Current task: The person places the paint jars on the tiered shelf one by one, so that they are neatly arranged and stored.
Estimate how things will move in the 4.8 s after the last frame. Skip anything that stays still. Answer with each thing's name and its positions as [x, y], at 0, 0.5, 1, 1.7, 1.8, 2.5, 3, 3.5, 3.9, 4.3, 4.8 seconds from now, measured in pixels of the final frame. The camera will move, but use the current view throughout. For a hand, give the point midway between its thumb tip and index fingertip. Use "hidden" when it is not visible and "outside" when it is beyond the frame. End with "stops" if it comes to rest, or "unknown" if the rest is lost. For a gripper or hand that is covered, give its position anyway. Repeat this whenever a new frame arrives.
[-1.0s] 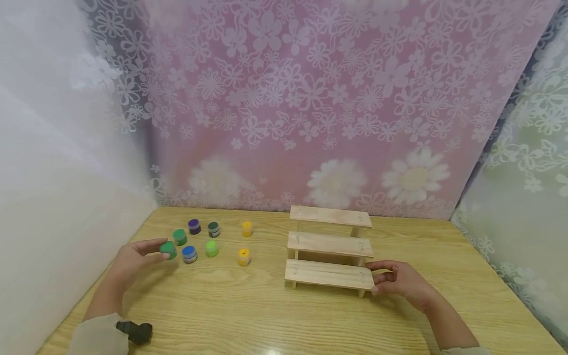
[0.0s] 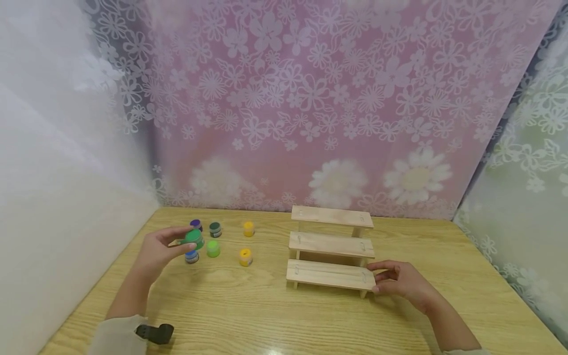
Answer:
green paint jar: [194, 240] [214, 241] [234, 236] [263, 233] [267, 232] [288, 225] [305, 227] [323, 226] [334, 220] [344, 214] [356, 215]
left hand: [202, 236] [222, 239] [241, 235] [270, 230] [275, 229] [296, 223] [313, 225] [331, 223] [342, 218] [353, 213] [364, 213]

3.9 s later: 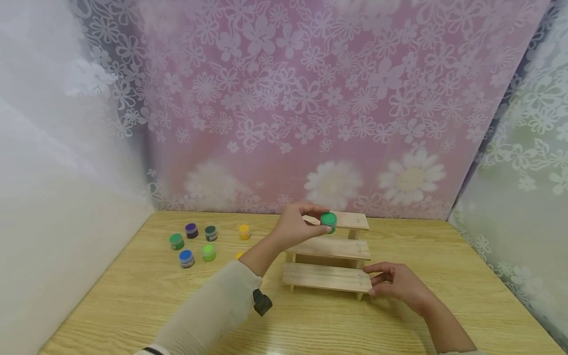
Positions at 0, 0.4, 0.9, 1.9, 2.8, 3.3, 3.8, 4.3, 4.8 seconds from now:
green paint jar: [328, 222] [339, 215] [351, 216] stops
left hand: [337, 220] [348, 214] [359, 214] [355, 217] [339, 228] [323, 236] [297, 244] [266, 242] [256, 249]

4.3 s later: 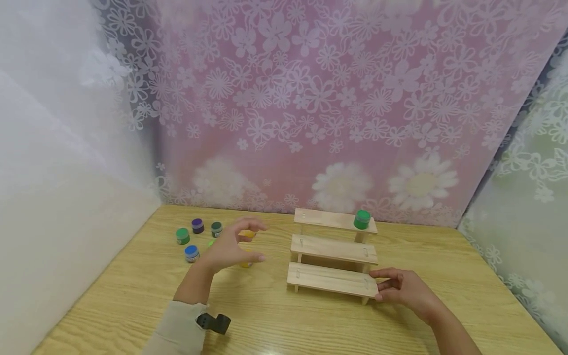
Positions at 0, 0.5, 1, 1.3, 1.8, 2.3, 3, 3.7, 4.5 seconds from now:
yellow paint jar: [246, 262] [246, 262] [246, 258] [248, 258] [256, 248] [270, 243] [299, 232] [322, 218] [331, 216]
left hand: [274, 241] [262, 247] [258, 255] [258, 254] [266, 245] [281, 241] [309, 230] [331, 217] [340, 213]

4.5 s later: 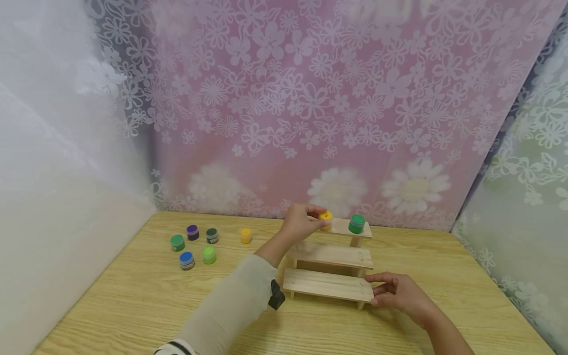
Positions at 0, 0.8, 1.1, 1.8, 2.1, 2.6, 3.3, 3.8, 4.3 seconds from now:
left hand: [334, 217] [331, 215] [325, 213] [305, 218] [296, 221] [279, 227] [250, 235] [228, 237] [212, 240]

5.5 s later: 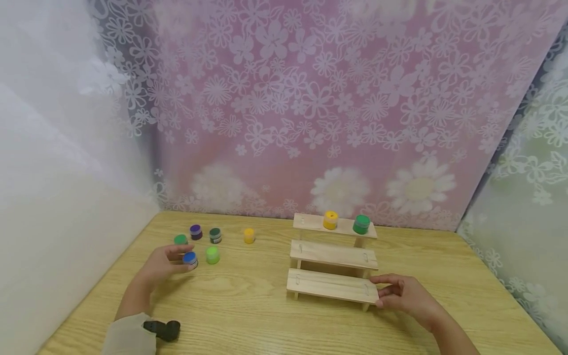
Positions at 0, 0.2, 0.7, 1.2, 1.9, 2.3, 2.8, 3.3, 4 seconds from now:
blue paint jar: [190, 260] [189, 261] [193, 253] [203, 247] [221, 247] [235, 246] [252, 241] [272, 232] [294, 219]
left hand: [201, 256] [200, 257] [204, 250] [214, 243] [232, 243] [245, 242] [262, 239] [282, 229] [304, 218]

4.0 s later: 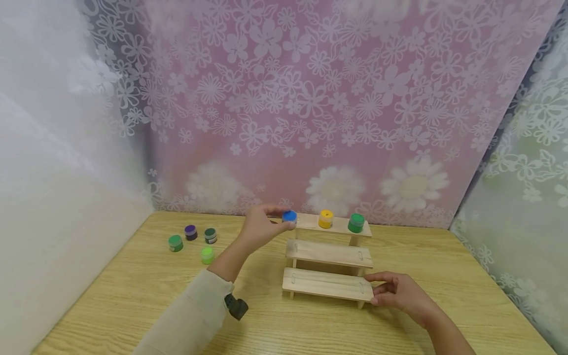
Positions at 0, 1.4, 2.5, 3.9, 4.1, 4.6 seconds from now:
blue paint jar: [289, 219] [301, 215] stops
left hand: [299, 217] [305, 211] [265, 220] [218, 244] stops

